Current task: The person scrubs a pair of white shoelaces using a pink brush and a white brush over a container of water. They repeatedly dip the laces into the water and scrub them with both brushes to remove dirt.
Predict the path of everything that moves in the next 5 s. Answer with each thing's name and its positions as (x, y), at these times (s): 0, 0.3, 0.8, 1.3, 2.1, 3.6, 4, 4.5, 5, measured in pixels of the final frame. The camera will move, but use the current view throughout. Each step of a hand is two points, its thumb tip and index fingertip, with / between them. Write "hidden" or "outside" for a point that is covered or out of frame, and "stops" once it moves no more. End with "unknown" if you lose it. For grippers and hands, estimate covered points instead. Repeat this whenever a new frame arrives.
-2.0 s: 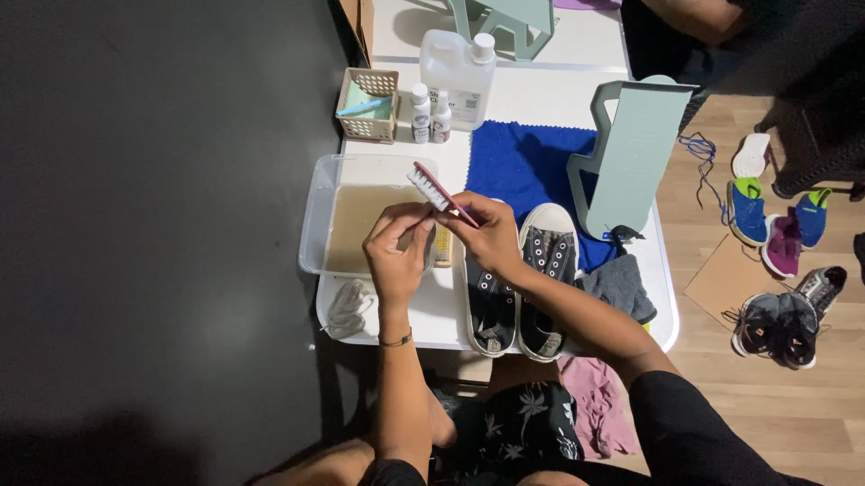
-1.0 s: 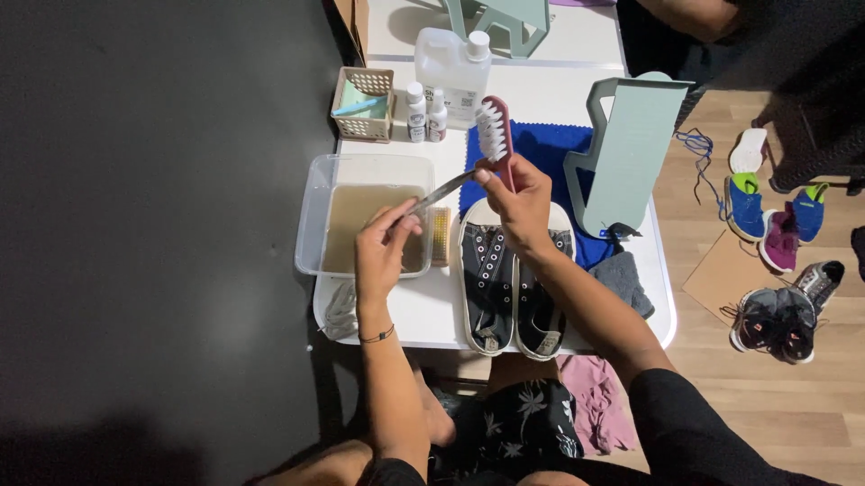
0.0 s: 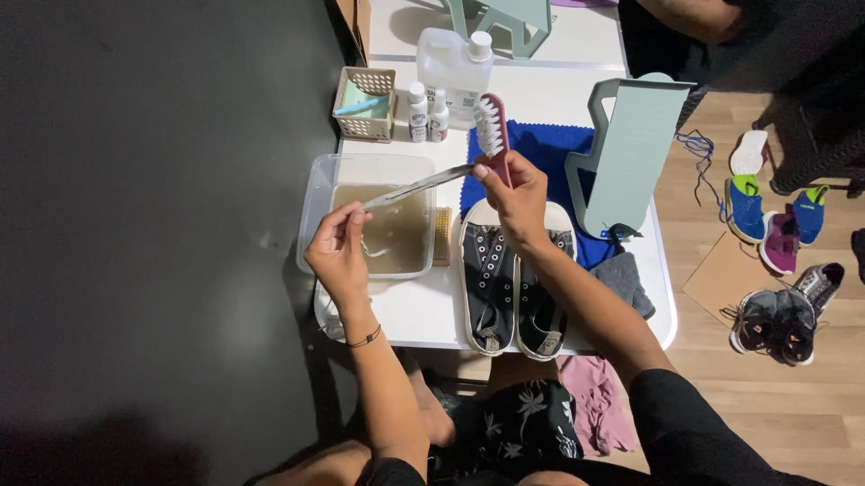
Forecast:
pink scrub brush: (496, 139) (453, 160) (435, 186) (433, 193) (442, 185) (474, 142) (479, 141) (467, 163) (440, 188)
white shoelace: (412, 188) (383, 197) (367, 226) (424, 237) (424, 220) (423, 193) (421, 198) (428, 209) (440, 214)
left hand: (360, 212)/(358, 204) (330, 211)/(325, 200) (361, 207)/(361, 199) (423, 217)/(429, 214) (432, 218)/(434, 212) (387, 217)/(394, 207) (376, 223)/(380, 212) (390, 224)/(382, 201) (435, 221)/(441, 214)
right hand: (473, 166)/(477, 165) (441, 188)/(448, 186) (438, 209)/(437, 200) (431, 220)/(435, 210) (437, 214)/(442, 203) (466, 169)/(466, 176) (470, 168)/(470, 175) (461, 185)/(462, 188) (448, 205)/(444, 209)

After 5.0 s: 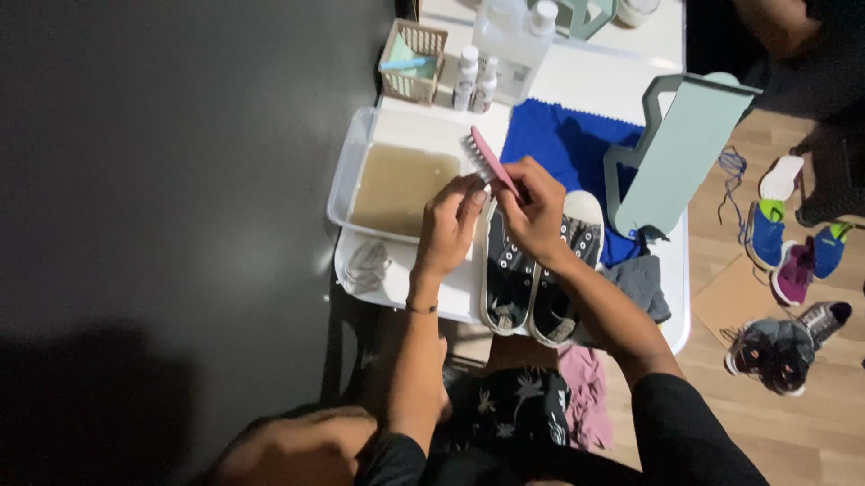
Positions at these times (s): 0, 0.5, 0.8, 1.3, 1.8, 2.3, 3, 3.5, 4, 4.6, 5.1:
pink scrub brush: (491, 161) (524, 136) (521, 136) (488, 148) (443, 189) (474, 148) (451, 191) (447, 188) (446, 190) (441, 195) (440, 202)
white shoelace: (487, 186) (487, 175) (474, 174) (454, 178) (428, 209) (403, 186) (409, 202) (415, 198) (413, 196) (415, 198) (419, 206)
left hand: (482, 193)/(487, 187) (472, 193)/(477, 189) (451, 190)/(456, 198) (433, 181)/(441, 190) (420, 176)/(431, 182) (383, 164)/(394, 173) (395, 170)/(411, 160) (377, 172)/(412, 176) (390, 167)/(419, 176) (371, 175)/(429, 147) (393, 173)/(412, 158)
right hand: (494, 180)/(491, 183) (511, 159)/(511, 165) (506, 159)/(508, 167) (485, 174)/(487, 180) (460, 212)/(461, 206) (488, 168)/(477, 189) (472, 220)/(463, 197) (467, 219)/(458, 186) (468, 219)/(457, 189) (463, 219)/(454, 192) (464, 228)/(453, 200)

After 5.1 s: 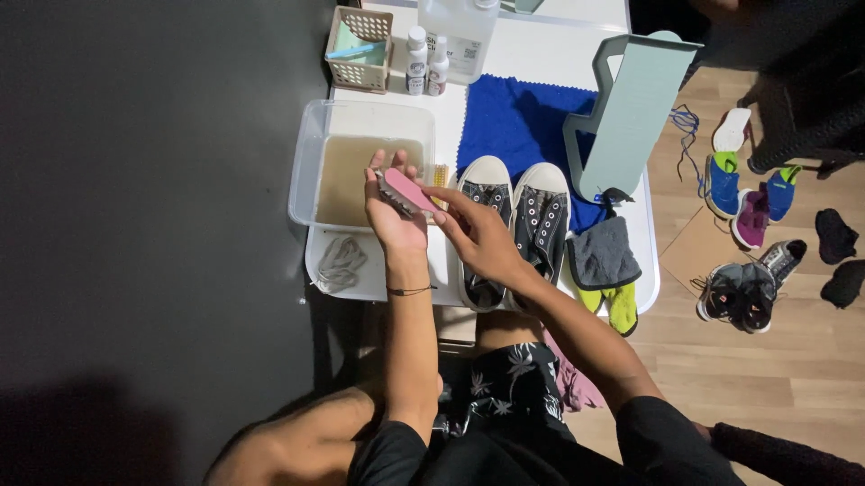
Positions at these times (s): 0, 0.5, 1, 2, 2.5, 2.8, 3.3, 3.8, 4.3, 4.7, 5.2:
pink scrub brush: (411, 193) (408, 191) (401, 189) (384, 211) (387, 197) (395, 198) (398, 217) (385, 191) (382, 187) (377, 192) (386, 184)
white shoelace: (392, 200) (382, 193) (386, 202) (383, 194) (401, 191) (402, 186) (381, 194) (396, 199) (384, 203) (387, 196) (394, 185)
left hand: (361, 169)/(379, 153) (355, 171)/(382, 158) (360, 173)/(384, 158) (349, 178)/(356, 146) (354, 170)/(368, 137) (357, 167)/(369, 133) (359, 170)/(371, 133) (365, 174)/(377, 140) (356, 173)/(365, 141) (341, 178)/(362, 143) (350, 172)/(368, 136)
right hand: (438, 215)/(424, 189) (431, 217)/(423, 187) (427, 220)/(415, 192) (417, 244)/(408, 236) (417, 229)/(401, 216) (425, 232)/(409, 212) (430, 250)/(411, 236) (412, 235)/(401, 207) (411, 241)/(398, 207) (406, 234)/(393, 211) (417, 225)/(397, 198)

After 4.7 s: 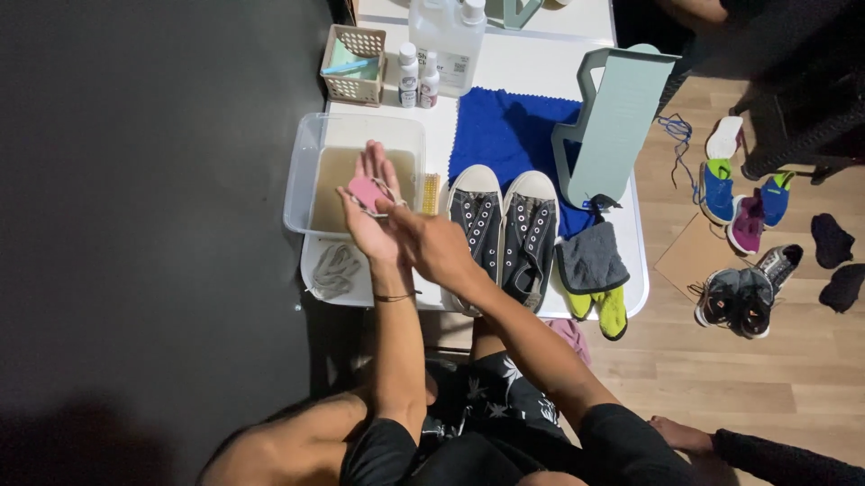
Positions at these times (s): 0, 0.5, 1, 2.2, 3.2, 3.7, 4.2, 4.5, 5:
pink scrub brush: (370, 196) (379, 188) (366, 222) (372, 215) (383, 189) (390, 215) (414, 177) (412, 180) (381, 136)
white shoelace: (381, 200) (388, 189) (348, 201) (355, 195) (361, 181) (373, 189) (388, 197) (382, 204) (379, 196)
left hand: (336, 183)/(356, 149) (345, 177)/(363, 142) (312, 190)/(334, 152) (310, 186)/(343, 150) (328, 172)/(354, 130) (319, 183)/(356, 142) (343, 175)/(348, 161) (336, 174)/(344, 179) (352, 177)/(371, 155)
right hand: (399, 236)/(386, 214) (410, 226)/(390, 201) (397, 255)/(385, 238) (402, 246)/(385, 228) (414, 224)/(397, 199) (414, 249)/(401, 230) (430, 204)/(418, 207) (403, 212)/(401, 208) (383, 182)/(379, 182)

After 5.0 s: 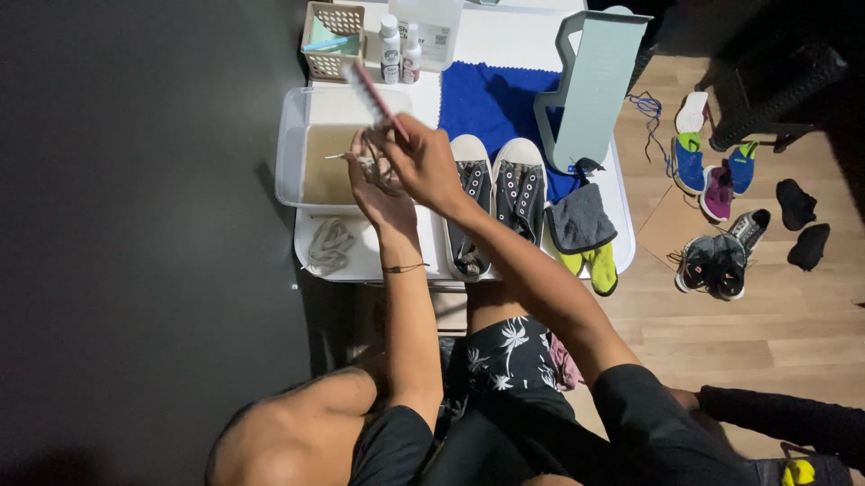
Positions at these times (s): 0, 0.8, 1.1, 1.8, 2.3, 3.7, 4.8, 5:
pink scrub brush: (374, 99) (394, 24) (345, 121) (372, 166) (355, 173) (389, 210) (373, 208) (383, 216)
white shoelace: (373, 165) (364, 116) (364, 163) (355, 174) (333, 167) (368, 174) (365, 183) (373, 183)
left hand: (345, 148)/(362, 127) (342, 161)/(370, 128) (333, 137)/(348, 120) (331, 154)/(355, 123) (309, 163)/(332, 128) (342, 174)/(355, 136) (331, 190)/(342, 153) (339, 186)/(348, 148)
right hand: (377, 147)/(374, 147) (374, 66)/(361, 53) (379, 158)/(381, 152) (400, 192)/(386, 176) (386, 206)/(376, 193) (419, 241)/(403, 220) (407, 237)/(387, 215) (416, 245)/(399, 225)

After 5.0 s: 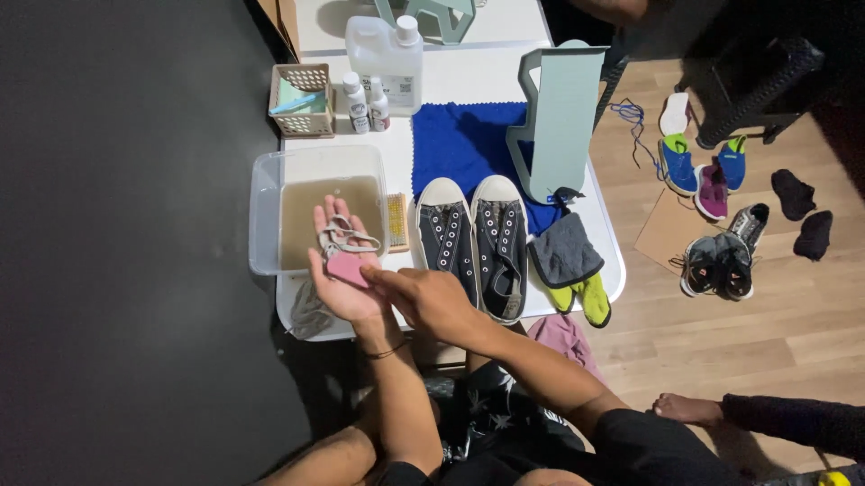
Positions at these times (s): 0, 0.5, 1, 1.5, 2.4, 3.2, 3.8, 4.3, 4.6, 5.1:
pink scrub brush: (353, 271) (356, 278) (345, 268) (351, 225) (378, 229) (361, 271) (371, 272) (388, 248) (373, 253) (394, 238)
white shoelace: (342, 238) (334, 239) (325, 241) (357, 243) (374, 253) (330, 253) (341, 253) (361, 272) (351, 275) (363, 253)
left hand: (308, 247)/(314, 207) (301, 249)/(312, 208) (296, 256)/(303, 216) (327, 237)/(335, 200) (326, 230)/(360, 198) (292, 247)/(296, 201) (315, 248)/(315, 203) (318, 244)/(338, 237) (302, 252)/(334, 264) (326, 237)/(336, 214)
right hand: (389, 296)/(370, 277) (395, 299)/(380, 283) (380, 287)/(360, 271) (383, 252)/(361, 230) (404, 252)/(394, 224) (390, 289)/(382, 274) (399, 290)/(390, 275) (392, 286)/(390, 249) (387, 282)/(387, 270) (395, 265)/(401, 261)

